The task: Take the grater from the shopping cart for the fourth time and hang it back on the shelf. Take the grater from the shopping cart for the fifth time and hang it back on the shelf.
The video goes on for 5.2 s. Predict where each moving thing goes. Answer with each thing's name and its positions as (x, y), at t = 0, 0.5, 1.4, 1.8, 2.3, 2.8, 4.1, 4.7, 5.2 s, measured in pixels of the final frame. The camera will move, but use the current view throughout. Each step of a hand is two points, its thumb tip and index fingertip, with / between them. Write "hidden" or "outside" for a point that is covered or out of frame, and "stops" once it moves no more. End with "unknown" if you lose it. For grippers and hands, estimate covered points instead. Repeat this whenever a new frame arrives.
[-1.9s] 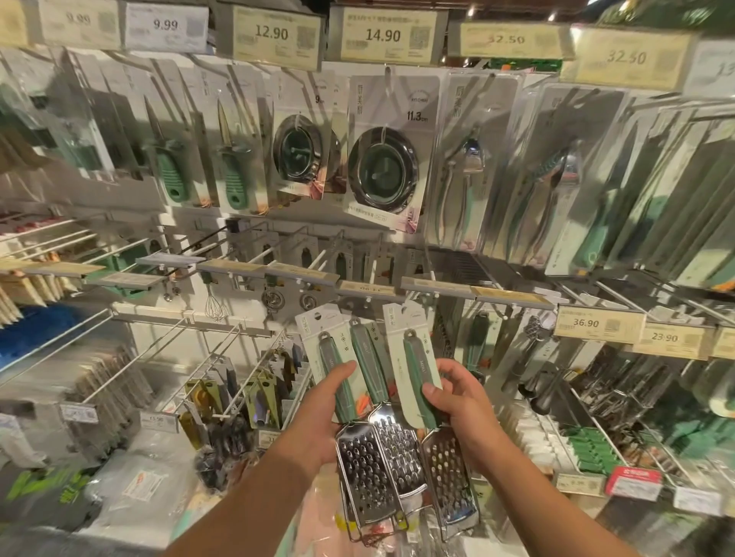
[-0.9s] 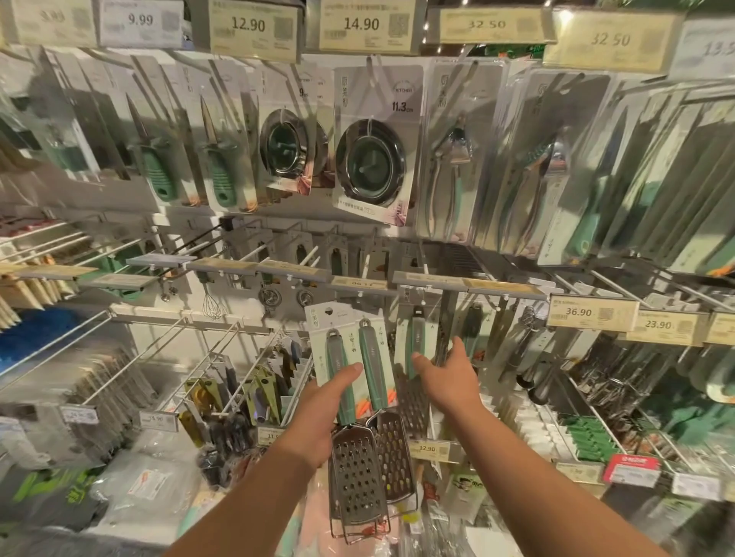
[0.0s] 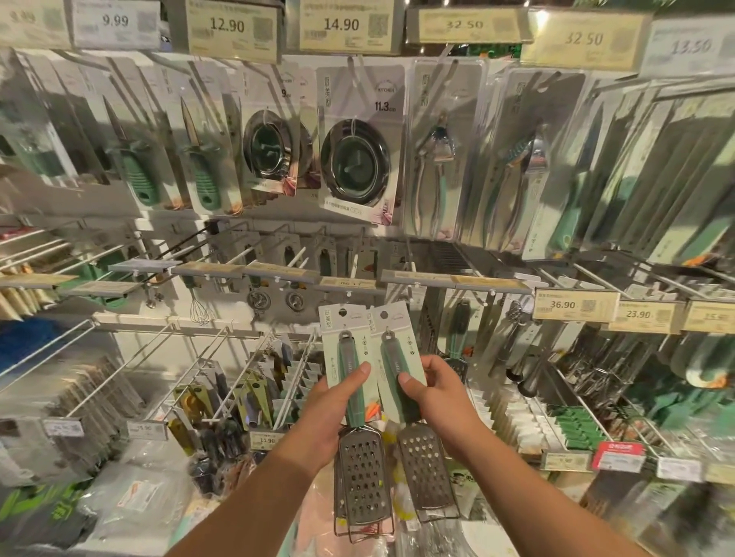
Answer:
green-handled metal grater on card: (411, 416) (427, 403) (406, 337) (406, 337) hidden hidden hidden hidden hidden
green-handled metal grater on card: (357, 423) (365, 425) (370, 429) (377, 429) (404, 413) (404, 378) hidden hidden hidden
green-handled metal grater on card: hidden hidden hidden hidden (359, 414) (350, 411) (408, 400) (404, 389) (403, 347)
left hand: (372, 367)/(370, 364) (381, 369)/(372, 368) (373, 365)/(383, 373) (375, 354)/(386, 372) (355, 354)/(348, 366) (350, 351)/(350, 360) (376, 357)/(379, 355) (367, 349)/(372, 346) (380, 367)/(382, 366)
right hand: (402, 376)/(403, 371) (424, 363)/(426, 361) (384, 374)/(381, 377) (388, 371)/(393, 385) (417, 361)/(420, 374) (424, 337)/(429, 345) (422, 357)/(424, 376) (420, 338)/(421, 363) (432, 369)/(431, 390)

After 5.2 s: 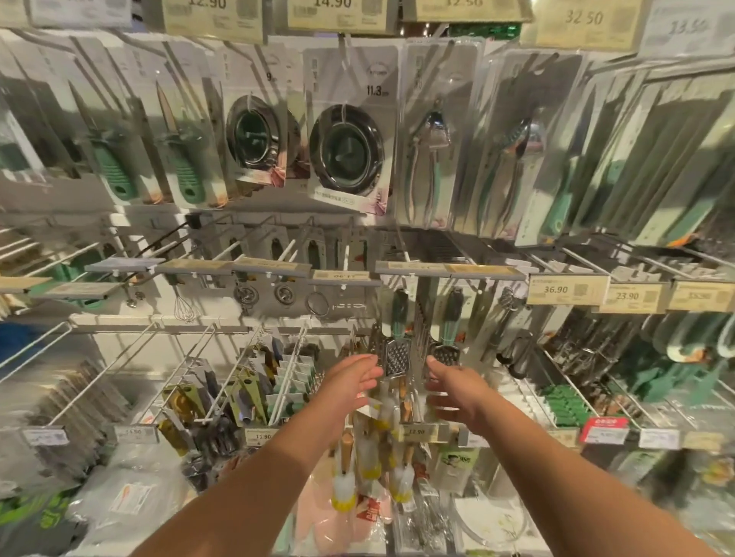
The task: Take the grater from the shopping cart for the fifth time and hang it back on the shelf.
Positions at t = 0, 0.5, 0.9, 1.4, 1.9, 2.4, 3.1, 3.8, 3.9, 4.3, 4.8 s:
left hand: (376, 358)/(377, 357) (605, 477)/(607, 481) outside outside outside outside outside outside outside outside outside
right hand: (427, 358)/(427, 378) (693, 541)/outside outside outside outside outside outside outside outside outside outside

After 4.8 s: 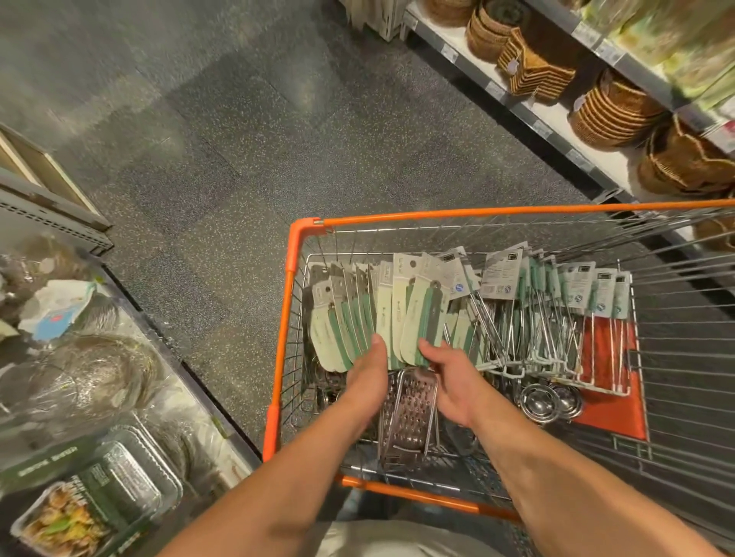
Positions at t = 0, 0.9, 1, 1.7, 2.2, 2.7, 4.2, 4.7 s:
green-handled metal grater on card: (420, 368) (405, 345) (395, 356) outside hidden hidden hidden hidden
green-handled metal grater on card: hidden (377, 334) (360, 347) outside hidden hidden hidden hidden
green-handled metal grater on card: hidden (358, 346) (344, 360) outside hidden hidden hidden hidden
left hand: (378, 330)/(376, 344) (363, 332)/(386, 328) (348, 348)/(368, 338) unknown
right hand: (415, 345)/(409, 335) (384, 328)/(384, 309) (372, 341)/(366, 321) outside unknown

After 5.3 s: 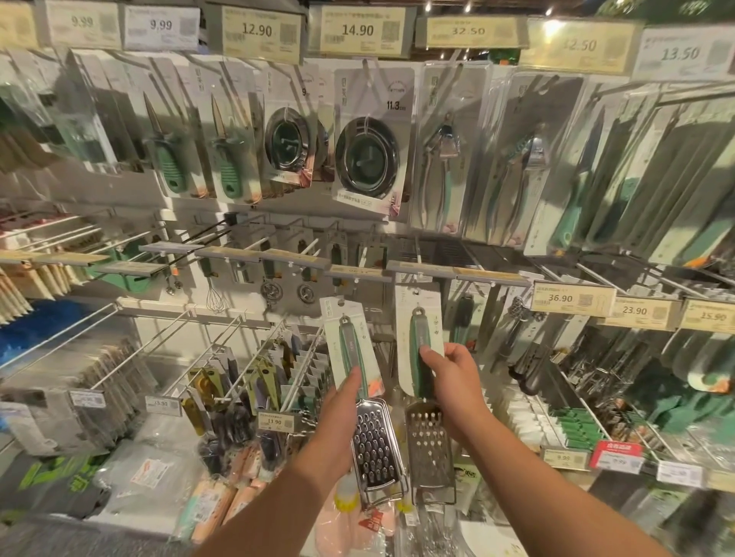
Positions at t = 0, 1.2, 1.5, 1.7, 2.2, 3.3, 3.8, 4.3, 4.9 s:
green-handled metal grater on card: (365, 400) (380, 404) (392, 410) (405, 408) (424, 392) hidden hidden hidden hidden
green-handled metal grater on card: hidden (354, 379) (359, 387) (366, 391) (363, 390) (399, 395) (414, 390) (406, 354) (406, 336)
left hand: (359, 366)/(355, 374) (366, 369)/(362, 368) (382, 380)/(368, 367) (384, 379)/(371, 367) (374, 372)/(366, 365) (392, 379)/(386, 379) (392, 380)/(393, 370) (383, 378)/(387, 366) (387, 387)/(390, 386)
right hand: (420, 349)/(426, 354) (376, 360)/(375, 359) (391, 369)/(388, 361) (399, 370)/(395, 356) (416, 340)/(421, 337) (394, 352)/(396, 350) (416, 345)/(415, 341) (413, 309)/(430, 311) (431, 369)/(434, 395)

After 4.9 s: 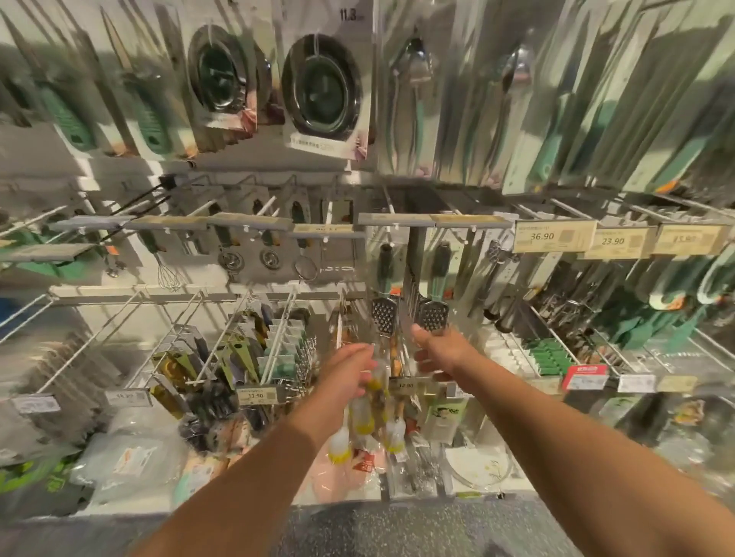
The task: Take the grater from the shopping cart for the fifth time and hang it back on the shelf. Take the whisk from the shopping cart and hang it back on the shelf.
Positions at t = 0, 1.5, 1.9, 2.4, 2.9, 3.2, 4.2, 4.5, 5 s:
left hand: (370, 348)/(373, 346) outside outside outside outside outside outside outside outside
right hand: (413, 324)/(417, 348) outside outside outside outside outside outside outside outside

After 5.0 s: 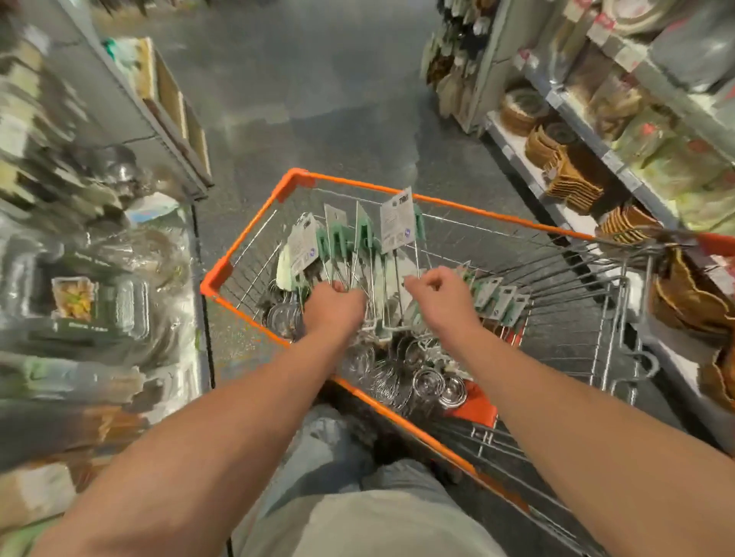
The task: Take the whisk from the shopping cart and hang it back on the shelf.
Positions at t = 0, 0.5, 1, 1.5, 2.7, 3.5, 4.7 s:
bunch of green wire dish tongs: (342, 266) (149, 389) outside hidden hidden hidden hidden
green wire dish tongs on card: (407, 253) (212, 311) outside outside hidden hidden hidden
left hand: (357, 296)/(349, 299) (185, 440)/(171, 440) outside unknown
right hand: (405, 273)/(414, 287) (199, 434)/(201, 424) outside unknown

